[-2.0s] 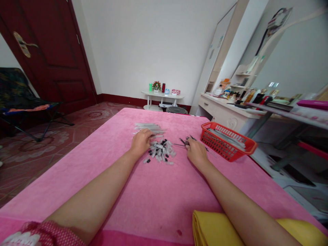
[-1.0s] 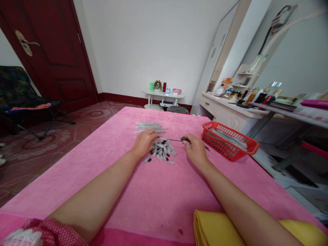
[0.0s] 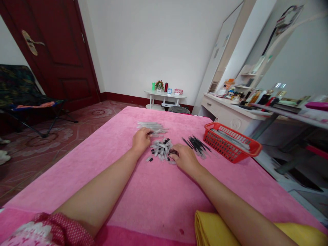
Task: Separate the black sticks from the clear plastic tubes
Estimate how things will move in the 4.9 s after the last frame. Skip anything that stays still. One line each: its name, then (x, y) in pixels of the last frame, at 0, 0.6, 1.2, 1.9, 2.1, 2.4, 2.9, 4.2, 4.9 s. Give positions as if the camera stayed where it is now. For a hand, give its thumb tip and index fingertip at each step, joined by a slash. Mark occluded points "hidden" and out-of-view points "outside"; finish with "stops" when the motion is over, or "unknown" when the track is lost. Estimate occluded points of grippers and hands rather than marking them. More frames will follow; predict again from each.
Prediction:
translucent pen barrel: (152, 134) (158, 138) (157, 134) (159, 137) stops
small pen tip: (171, 154) (178, 142) (172, 134) (172, 138) stops
left hand: (150, 135)/(153, 133) (157, 139)/(161, 138) (155, 138)/(158, 135) (158, 139)/(161, 137) (158, 139)/(162, 137) stops
right hand: (171, 155)/(169, 154) (179, 145)/(176, 142) (172, 135)/(174, 133) (172, 138)/(172, 136) (173, 139)/(171, 137) (173, 139)/(171, 137) (173, 139)/(171, 137) (173, 136)/(175, 144) (173, 135)/(173, 143)

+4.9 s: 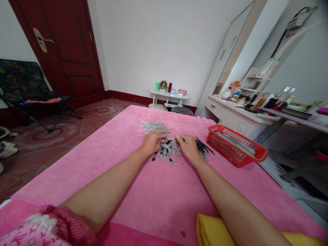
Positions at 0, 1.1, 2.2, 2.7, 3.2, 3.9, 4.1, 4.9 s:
translucent pen barrel: (163, 139) (163, 138) (162, 134) (158, 126) (158, 128) (161, 129) (161, 131) (163, 131)
translucent pen cap: hidden hidden (182, 151) (180, 140) (180, 139) (177, 136) (177, 136) hidden
left hand: (163, 140)/(167, 138) (163, 140)/(167, 138) (159, 137)/(164, 135) (164, 127)/(158, 125) (164, 128)/(158, 127) (166, 130)/(161, 129) stops
right hand: (177, 136)/(176, 143) (175, 138)/(177, 144) (185, 157)/(182, 154) (179, 142)/(178, 139) (178, 141)/(178, 138) (177, 138)/(176, 137) (179, 136)/(175, 135) unknown

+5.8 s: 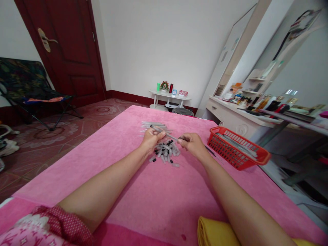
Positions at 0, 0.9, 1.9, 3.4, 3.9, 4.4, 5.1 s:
translucent pen barrel: (164, 133) (232, 129) hidden hidden hidden hidden hidden
translucent pen barrel: hidden hidden (156, 134) (159, 134) (153, 129) (158, 134) (163, 138)
black pen refill: hidden hidden (190, 145) (169, 131) hidden hidden hidden
left hand: (169, 133)/(163, 132) (155, 130)/(157, 128) (153, 137)/(157, 135) (159, 135)/(162, 133) (152, 129)/(153, 126) (158, 134)/(161, 132) (163, 140)/(168, 138)
right hand: (178, 141)/(178, 145) (228, 127)/(229, 125) (194, 149)/(195, 148) (178, 136)/(176, 132) (172, 158)/(173, 158) (177, 152)/(175, 153) (178, 141)/(176, 140)

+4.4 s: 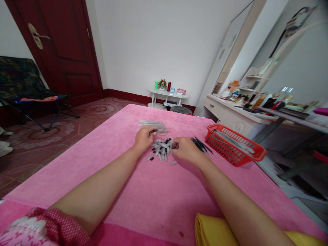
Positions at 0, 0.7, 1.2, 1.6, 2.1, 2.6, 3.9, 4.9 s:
translucent pen barrel: (156, 133) (160, 137) (161, 138) stops
left hand: (155, 133)/(158, 130) (161, 138)/(165, 137) (162, 139)/(167, 137) (163, 140)/(167, 138) stops
right hand: (175, 151)/(173, 151) (176, 139)/(174, 138) (176, 141)/(173, 139) (177, 141)/(173, 139) (177, 137)/(176, 145) (175, 138)/(176, 143) (175, 138)/(176, 143) (175, 140)/(177, 147)

